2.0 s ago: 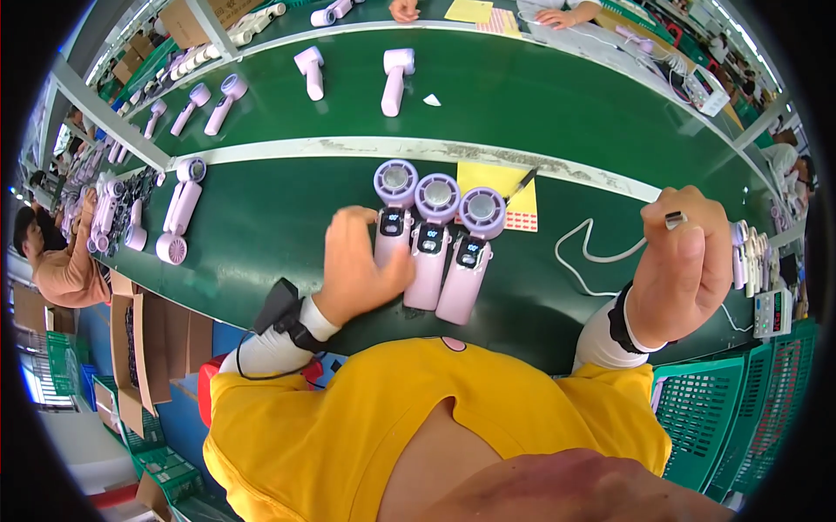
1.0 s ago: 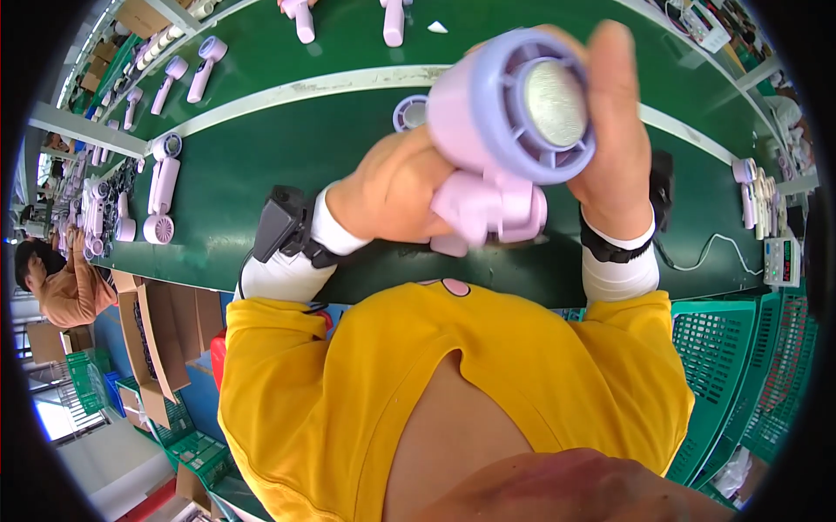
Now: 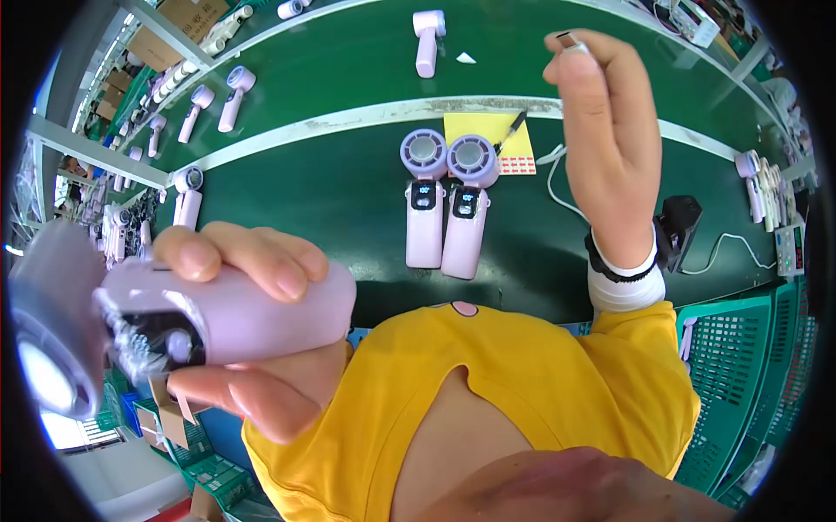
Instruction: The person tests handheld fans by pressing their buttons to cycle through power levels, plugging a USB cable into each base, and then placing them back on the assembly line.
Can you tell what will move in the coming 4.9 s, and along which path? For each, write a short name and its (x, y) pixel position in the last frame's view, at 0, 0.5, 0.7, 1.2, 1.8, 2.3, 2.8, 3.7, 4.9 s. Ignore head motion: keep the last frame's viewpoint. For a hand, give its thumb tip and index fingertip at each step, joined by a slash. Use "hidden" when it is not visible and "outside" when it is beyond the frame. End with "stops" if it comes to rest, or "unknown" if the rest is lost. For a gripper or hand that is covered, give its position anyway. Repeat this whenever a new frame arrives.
lilac handheld fan: (170, 326) (193, 394) (421, 151) (427, 143) (412, 134) (161, 323) (360, 44) (380, 57) (380, 57)
lilac handheld fan: (423, 198) (423, 198) (423, 198) (423, 198) (423, 198) (423, 198) (423, 198) (391, 190) (503, 242)
white USB cable: (551, 176) (539, 85) (510, 138) (499, 153) (483, 178) (557, 188) (599, 171) (559, 197) (574, 238)
left hand: (258, 491)/(177, 368) (282, 357)/(278, 247) (397, 171)/(439, 120) (421, 187)/(424, 88) (446, 183)/(445, 109) (208, 423)/(122, 315) (378, 58)/(372, 49) (389, 220)/(378, 210) (492, 240)/(493, 176)
right hand: (581, 70)/(554, 50) (556, 105)/(527, 95) (523, 145)/(508, 153) (499, 173)/(514, 189) (491, 138)/(502, 163) (600, 86)/(571, 108) (739, 133)/(691, 120) (667, 79)/(619, 93) (556, 92)/(486, 110)

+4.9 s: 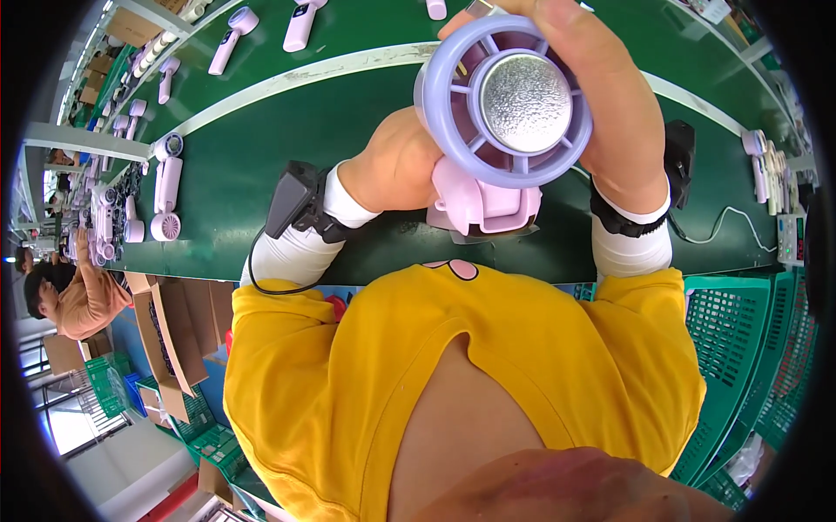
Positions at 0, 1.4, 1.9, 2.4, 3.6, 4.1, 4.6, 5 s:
lilac handheld fan: (494, 157) outside (388, 46) (372, 26) outside outside outside outside
lilac handheld fan: (449, 149) (449, 149) (449, 149) (449, 149) (449, 149) (449, 149) (445, 133) (469, 126)
white USB cable: (581, 172) (521, 9) (504, 105) (516, 137) (664, 99) (672, 92) (635, 98) (538, 156)
left hand: (485, 181)/(486, 113) (301, 56)/(402, 27) (405, 98)/(465, 34) (430, 95)/outside outside outside (423, 193)/(402, 166) (472, 197)/(445, 172)
right hand: outside/(475, 28) (547, 20)/(523, 25) (516, 110)/(518, 134) (475, 60)/(480, 88) unknown

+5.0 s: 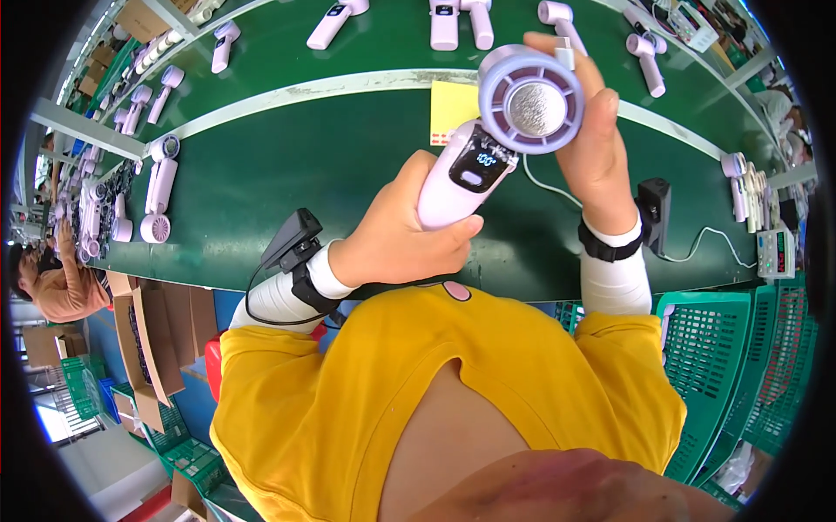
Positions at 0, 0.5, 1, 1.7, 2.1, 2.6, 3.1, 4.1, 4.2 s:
lilac handheld fan: (486, 154) (475, 161) (175, 280) (226, 213) (421, 125) (449, 100) (438, 90) (224, 48) (379, 12)
white USB cable: (542, 184) (514, 186) (479, 189) (430, 141) (500, 200) (515, 170) (495, 170) (486, 174) (484, 170)
left hand: (475, 220)/(450, 197) (474, 236)/(461, 168) (198, 373)/(240, 246) (233, 265)/(263, 197) (402, 148)/(445, 123) (433, 139)/(455, 44) (433, 153)/(427, 59) (312, 74)/(312, 42) (390, 38)/(394, 23)
right hand: (580, 86)/(539, 50) (567, 58)/(502, 53) (482, 107)/(440, 93) (443, 153)/(431, 153) (470, 137)/(476, 159) (496, 121)/(504, 138) (470, 108)/(474, 125) (366, 260)/(388, 251) (365, 272)/(385, 259)

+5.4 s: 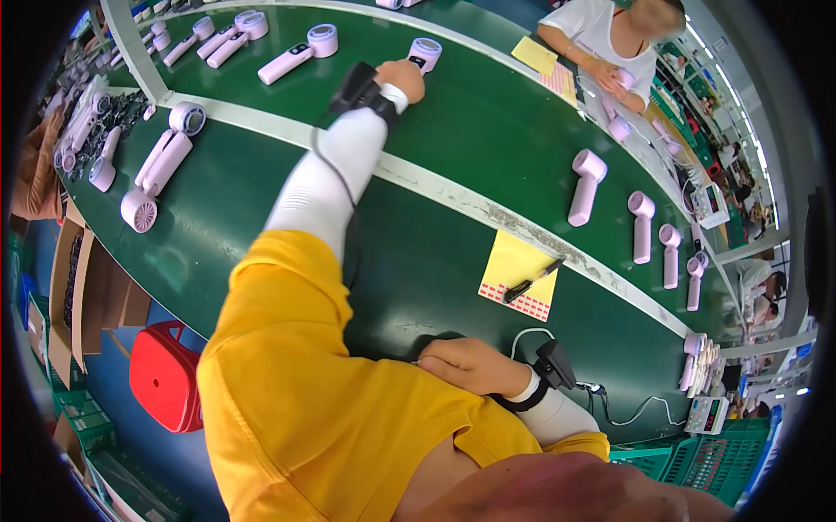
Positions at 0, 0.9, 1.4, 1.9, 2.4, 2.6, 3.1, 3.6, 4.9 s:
lilac handheld fan: (419, 60) (395, 102) (523, 325) (555, 317) (540, 337) (529, 341) (519, 344) stops
lilac handheld fan: (298, 55) (359, 78) (533, 288) (504, 306) (501, 344) (494, 348) (492, 350) (490, 344) (482, 337)
white USB cable: (526, 331) (534, 332) (566, 341) (572, 346) (565, 349) (562, 348) (558, 345) stops
left hand: (409, 81)/(402, 74) (369, 122)/(362, 101) (444, 312)/(460, 282) (448, 281)/(460, 258) (456, 336)/(468, 271) (454, 335)/(468, 272) (452, 340)/(471, 280) (453, 339)/(474, 286) (451, 347)/(472, 286)
right hand: (426, 366)/(425, 366) (436, 351)/(447, 364) (491, 315)/(495, 291) (529, 298)/(515, 280) (525, 319)/(512, 293) (517, 325)/(510, 295) (506, 337)/(504, 294) (504, 341)/(507, 293) (497, 344)/(503, 299)

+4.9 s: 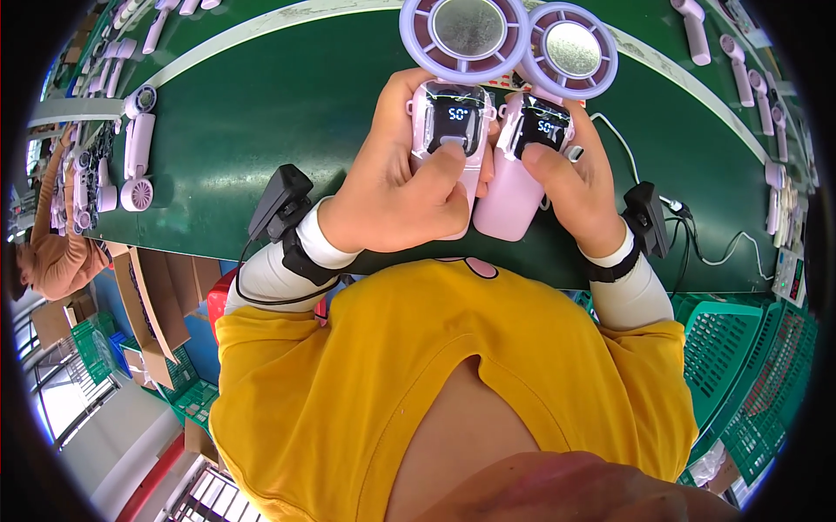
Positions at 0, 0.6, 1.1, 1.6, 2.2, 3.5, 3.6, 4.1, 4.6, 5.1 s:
lilac handheld fan: (542, 124) (512, 98) (451, 77) (466, 82) (455, 75) stops
lilac handheld fan: (455, 117) (425, 94) (385, 70) (396, 75) (394, 63) (396, 71) stops
lilac handheld fan: (160, 10) (160, 10) (160, 10) (160, 10) (160, 10) outside outside (300, 72) (277, 108) (363, 102)
lilac handheld fan: (174, 3) (174, 3) (174, 3) (174, 3) (174, 3) outside outside (586, 197) (570, 206) (584, 186)
white USB cable: (619, 136) (620, 138) (525, 178) (524, 186) (582, 109) (558, 184) (627, 140) (629, 152) (623, 142) (631, 169)
left hand: (459, 170)/(457, 77) (440, 130)/(430, 62) (391, 92)/(407, 53) (409, 105)/(414, 58) (404, 54)/(393, 63) outside outside (346, 121)/(342, 80) (284, 142)/(259, 111) (356, 130)/(381, 94)
right hand: (528, 152)/(519, 89) (511, 105)/(484, 70) (461, 76)/(454, 87) (464, 91)/(456, 74) (455, 90)/(470, 70) (570, 116)/(564, 150) (544, 99)/(532, 129) (538, 109)/(499, 96) (567, 166)/(540, 190) (580, 148)/(540, 152)

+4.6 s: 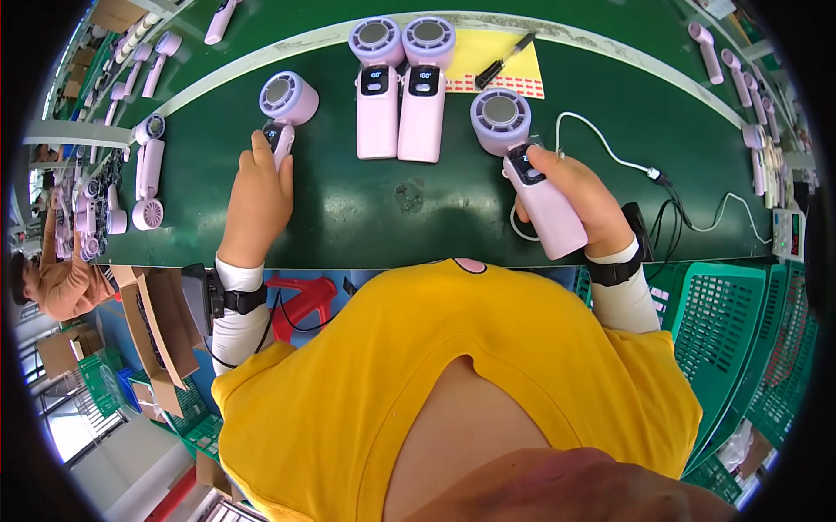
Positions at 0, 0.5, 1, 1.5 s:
lilac handheld fan: (277, 130) (342, 107) (355, 62) (385, 81)
lilac handheld fan: (526, 170) (516, 136) (445, 64) (454, 73)
white USB cable: (581, 121) (590, 140) (576, 121) (575, 120)
left hand: (284, 161)/(261, 134) (343, 135)/(363, 107) (430, 155)/(424, 90) (433, 167)/(429, 94)
right hand: (533, 150)/(515, 179) (538, 130)/(507, 143) (495, 127)/(477, 97) (495, 129)/(484, 91)

